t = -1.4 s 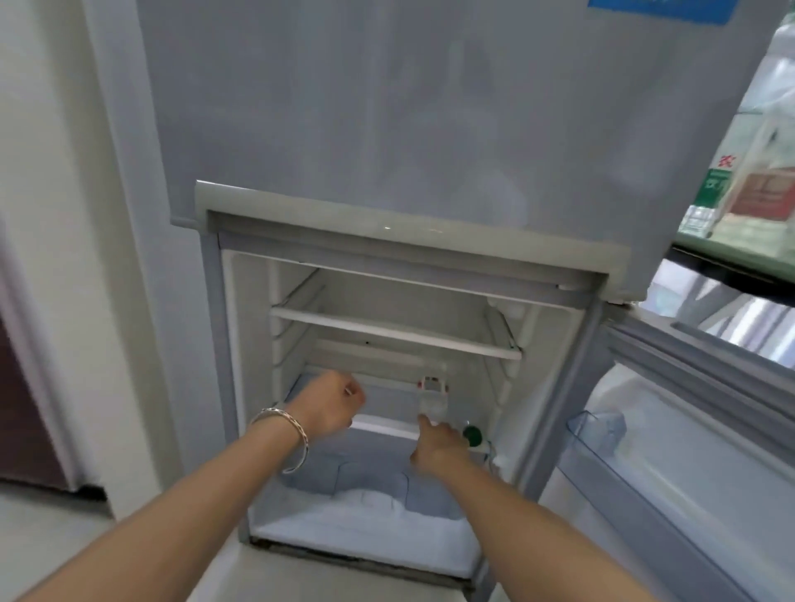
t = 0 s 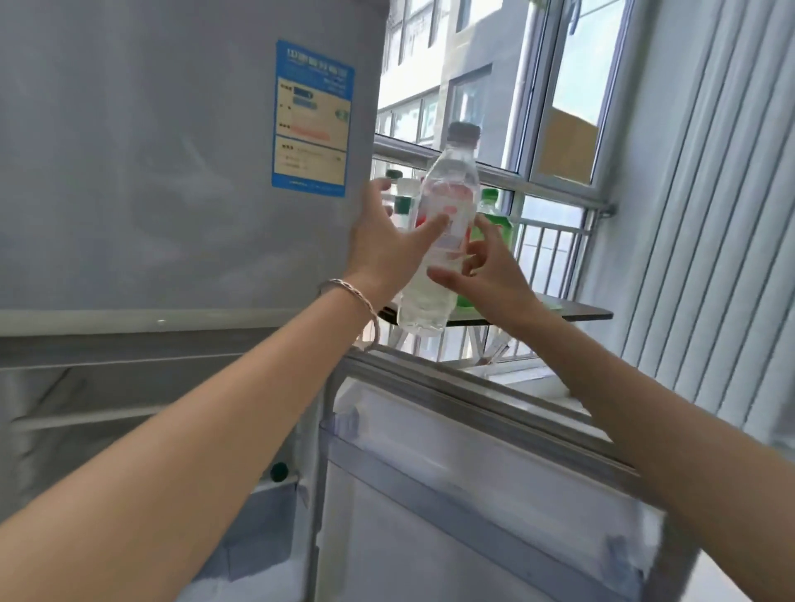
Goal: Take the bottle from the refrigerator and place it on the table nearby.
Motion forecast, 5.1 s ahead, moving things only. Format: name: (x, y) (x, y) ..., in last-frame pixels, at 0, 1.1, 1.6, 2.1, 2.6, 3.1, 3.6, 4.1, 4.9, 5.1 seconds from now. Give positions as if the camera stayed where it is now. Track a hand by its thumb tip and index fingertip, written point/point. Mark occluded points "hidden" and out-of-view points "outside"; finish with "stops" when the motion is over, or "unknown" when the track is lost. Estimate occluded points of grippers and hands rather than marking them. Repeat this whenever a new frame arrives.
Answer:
clear bottle with grey cap and red-white label: (441, 233) (471, 240) stops
clear water bottle with green cap: (281, 467) (281, 467) (281, 467) (272, 461) (265, 456) (237, 475) (370, 272) (544, 213) (500, 241) (500, 241)
grey lower refrigerator door: (497, 496) (497, 496) (497, 496) (497, 496) (497, 496) (497, 496) (497, 496) (497, 496) (485, 495) (487, 522)
left hand: (448, 215)/(399, 185) (483, 283)/(477, 267) (294, 383)/(294, 399) (234, 459)/(226, 460) (227, 474)/(223, 465) (251, 461)/(242, 436) (420, 242)/(376, 217) (535, 260)/(531, 262) (461, 361)/(445, 364) (457, 371)/(443, 347)
right hand: (426, 270)/(462, 222) (476, 266)/(485, 257) (307, 346)/(291, 346) (245, 493)/(257, 467) (260, 504)/(252, 471) (223, 421)/(229, 397) (365, 296)/(391, 242) (520, 242)/(552, 232) (480, 334)/(463, 330) (450, 358)/(442, 348)

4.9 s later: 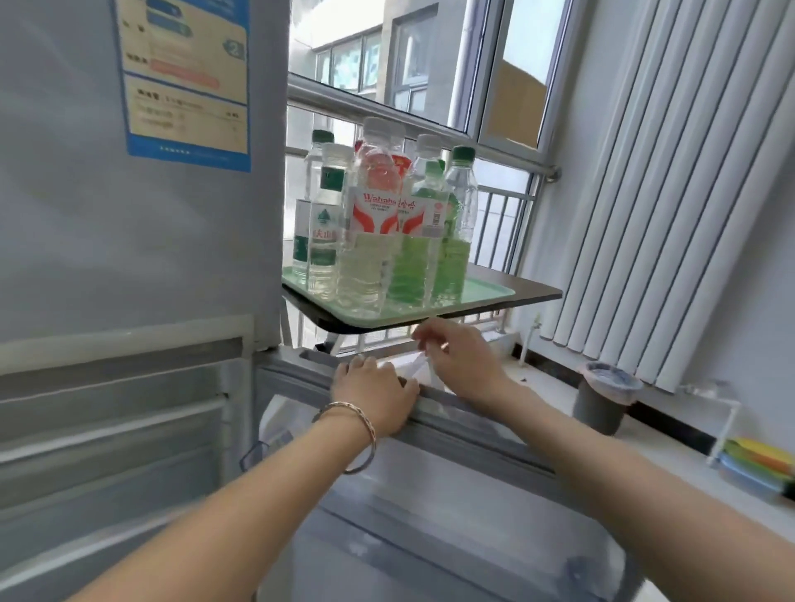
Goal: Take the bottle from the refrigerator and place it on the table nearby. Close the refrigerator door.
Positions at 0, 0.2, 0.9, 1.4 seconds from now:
grey lower refrigerator door: (435, 509) (438, 538) outside outside
left hand: (408, 378)/(389, 376) (403, 391)/(388, 357) (279, 455)/(290, 417) outside
right hand: (430, 343)/(411, 337) (396, 373)/(386, 357) (263, 437)/(258, 439) (54, 512)/(118, 412)

